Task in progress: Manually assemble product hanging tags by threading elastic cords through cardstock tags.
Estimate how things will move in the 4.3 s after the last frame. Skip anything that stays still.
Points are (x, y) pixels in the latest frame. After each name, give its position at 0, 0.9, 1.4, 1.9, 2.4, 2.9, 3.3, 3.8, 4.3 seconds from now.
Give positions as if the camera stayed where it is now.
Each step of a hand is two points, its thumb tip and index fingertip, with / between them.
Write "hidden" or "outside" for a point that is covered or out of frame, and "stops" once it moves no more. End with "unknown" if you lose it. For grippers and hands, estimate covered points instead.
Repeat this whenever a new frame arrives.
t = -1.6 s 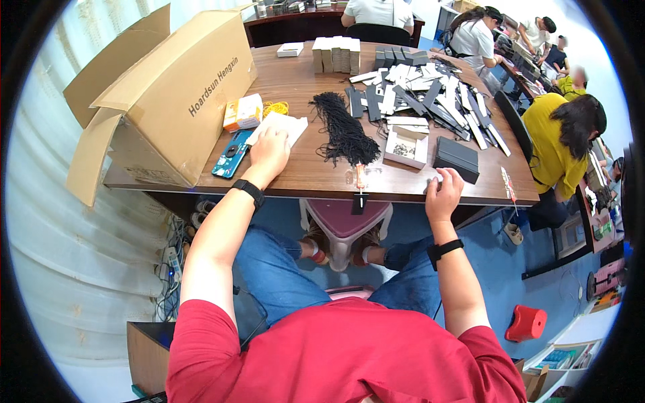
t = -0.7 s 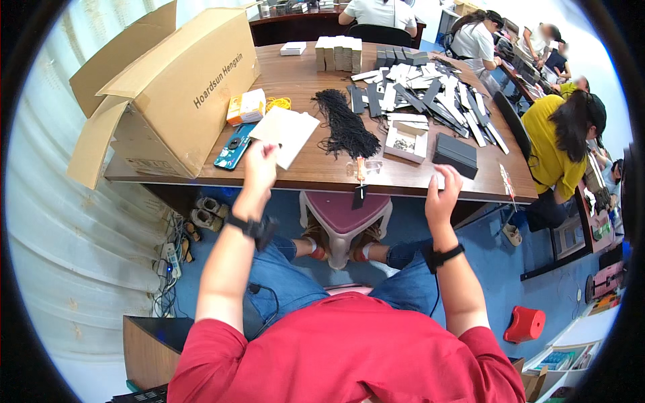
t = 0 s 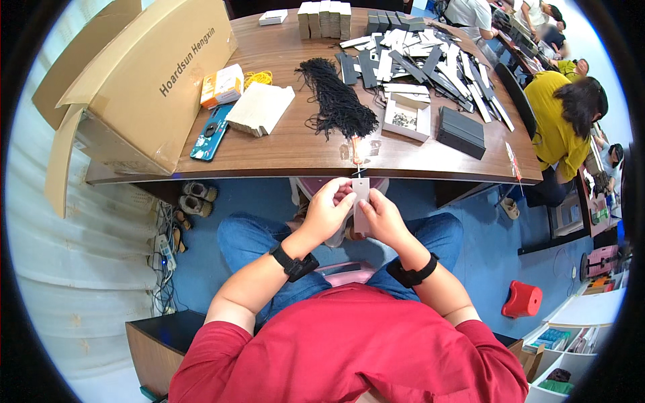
light grey cardstock tag: (361, 204) (359, 186) (357, 178) stops
left hand: (352, 199)/(350, 184) (352, 177)/(348, 175) (338, 164)/(334, 162) (365, 146)/(358, 111) (368, 141)/(357, 112) (384, 218)/(396, 200) (368, 222)/(373, 225) (368, 213)/(371, 212) (368, 191)/(370, 191)
right hand: (361, 205)/(363, 202) (414, 120)/(414, 118) (378, 111)/(373, 103) (367, 116)/(372, 117) (479, 122)/(472, 120) (380, 225)/(377, 219) (376, 225)/(375, 219) (374, 213)/(375, 204) (412, 122)/(410, 118)

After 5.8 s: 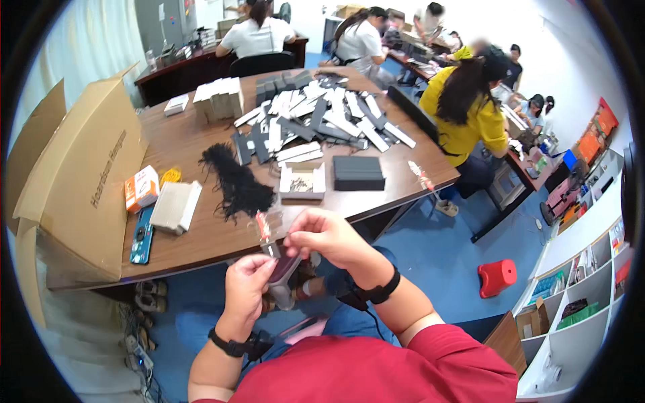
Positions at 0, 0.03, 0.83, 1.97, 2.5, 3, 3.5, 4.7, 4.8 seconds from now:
black elastic cord: hidden hidden (283, 263) hidden hidden hidden (276, 275) (281, 278) (281, 280)
small metal safety pin: (283, 248) (283, 248) (287, 261) hidden hidden (173, 258) hidden (283, 279) (285, 280)
left hand: (274, 262)/(275, 262) (274, 260)/(275, 259) (281, 267)/(283, 261) (267, 276)/(271, 277) (170, 256)/(174, 252) (169, 262)/(172, 261) (269, 264)/(270, 265) (281, 281)/(282, 280) (281, 281)/(281, 279)
right hand: (292, 235)/(292, 234) (294, 237)/(294, 235) (298, 262)/(294, 256) (281, 276)/(270, 277) (291, 300)/(289, 303) (302, 284)/(301, 287) (284, 277)/(282, 261) (292, 285)/(280, 276) (290, 284)/(281, 277)

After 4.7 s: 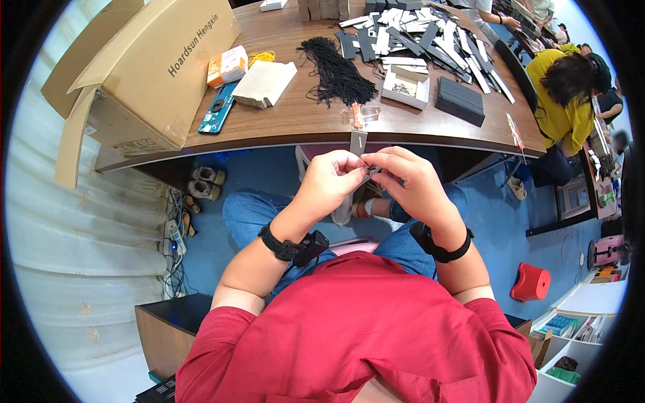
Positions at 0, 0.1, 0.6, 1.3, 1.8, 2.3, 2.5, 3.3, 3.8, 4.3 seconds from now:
black elastic cord: (367, 167) (367, 169) (369, 171) (368, 175) (372, 168) (361, 174) (357, 177) (342, 186) (344, 184) (342, 178)
left hand: (365, 171)/(366, 171) (366, 171)/(366, 170) (368, 172)/(367, 174) (366, 173)/(365, 176) (367, 167)/(368, 173) (355, 167)/(357, 170) (350, 174)/(350, 170) (339, 185)/(342, 187) (342, 187)/(344, 188) (337, 181)/(339, 182)
right hand: (377, 177)/(369, 162) (376, 175)/(370, 163) (376, 175)/(376, 171) (378, 178)/(380, 173) (380, 168)/(380, 169) (364, 174)/(370, 169) (354, 178)/(354, 179) (344, 188)/(347, 183) (347, 186)/(347, 184) (353, 183)/(357, 180)

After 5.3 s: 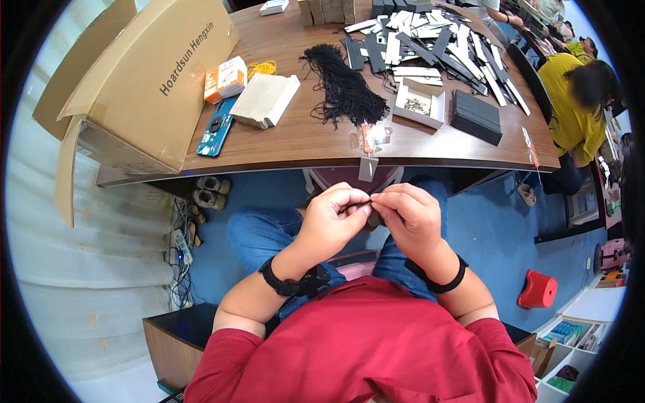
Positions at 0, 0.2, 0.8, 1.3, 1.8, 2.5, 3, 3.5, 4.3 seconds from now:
black elastic cord: (363, 204) (363, 213) (361, 223) (358, 209) (370, 207) (374, 202) (370, 203) (367, 204) (378, 211)
small metal safety pin: (371, 201) (371, 206) (371, 220) hidden hidden hidden hidden hidden hidden
left hand: (369, 210)/(372, 206) (367, 220)/(369, 215) (364, 224)/(368, 219) (360, 211)/(361, 210) (363, 207)/(365, 208) (367, 199)/(370, 202) (362, 200)/(363, 202) (358, 200)/(359, 204) (371, 211)/(375, 208)
right hand: (376, 206)/(380, 202) (375, 214)/(380, 209) (377, 216)/(376, 226) (371, 211)/(374, 212) (370, 211)/(372, 207) (382, 205)/(382, 197) (372, 205)/(377, 199) (378, 205)/(382, 206) (385, 215)/(390, 206)

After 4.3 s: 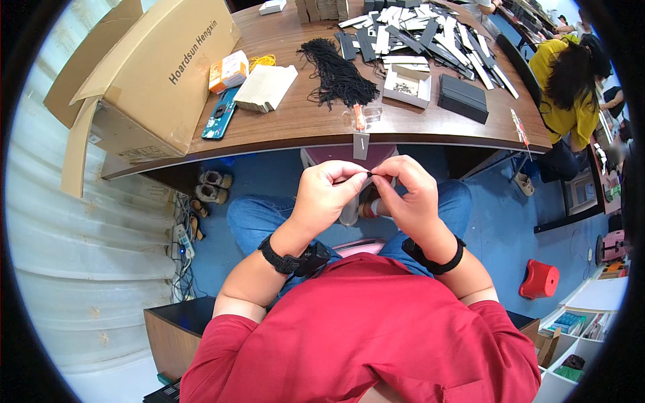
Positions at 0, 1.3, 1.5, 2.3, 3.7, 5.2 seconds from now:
black elastic cord: (369, 174) (372, 183) (371, 178) (366, 169) (365, 168) (364, 158)
left hand: (362, 175)/(366, 173) (365, 178)/(366, 182) (367, 179)/(368, 181) (342, 170)/(343, 171) (359, 168)/(361, 163) (359, 168)/(363, 165)
right hand: (375, 178)/(379, 169) (393, 162)/(391, 153) (383, 184)/(375, 169) (392, 173)/(393, 167) (368, 170)/(369, 170) (372, 148)/(373, 143)

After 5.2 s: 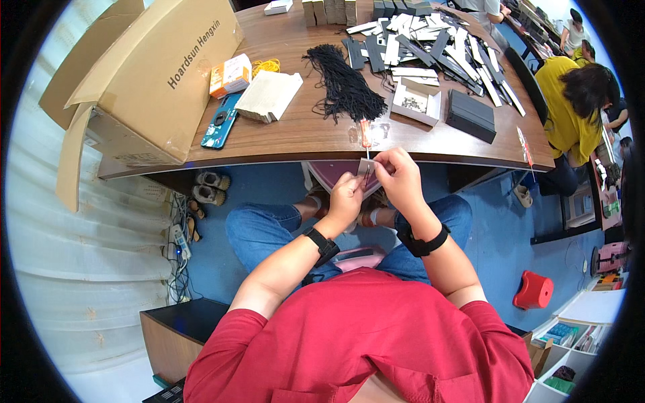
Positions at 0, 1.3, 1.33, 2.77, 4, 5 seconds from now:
light grey cardstock tag: (366, 169) (360, 193) (358, 191) (357, 201) (364, 221) hidden
black elastic cord: (368, 174) (358, 204) (357, 205) (356, 188) (389, 190) hidden
left hand: (362, 183)/(366, 179) (341, 187)/(344, 189) (340, 187)/(344, 189) (345, 183)/(350, 187) (372, 230)/(388, 206) (353, 244)/(341, 245)
right hand: (377, 166)/(378, 160) (389, 165)/(388, 171) (390, 167)/(388, 173) (363, 201)/(358, 186) (415, 160)/(405, 167) (383, 219)/(384, 213)

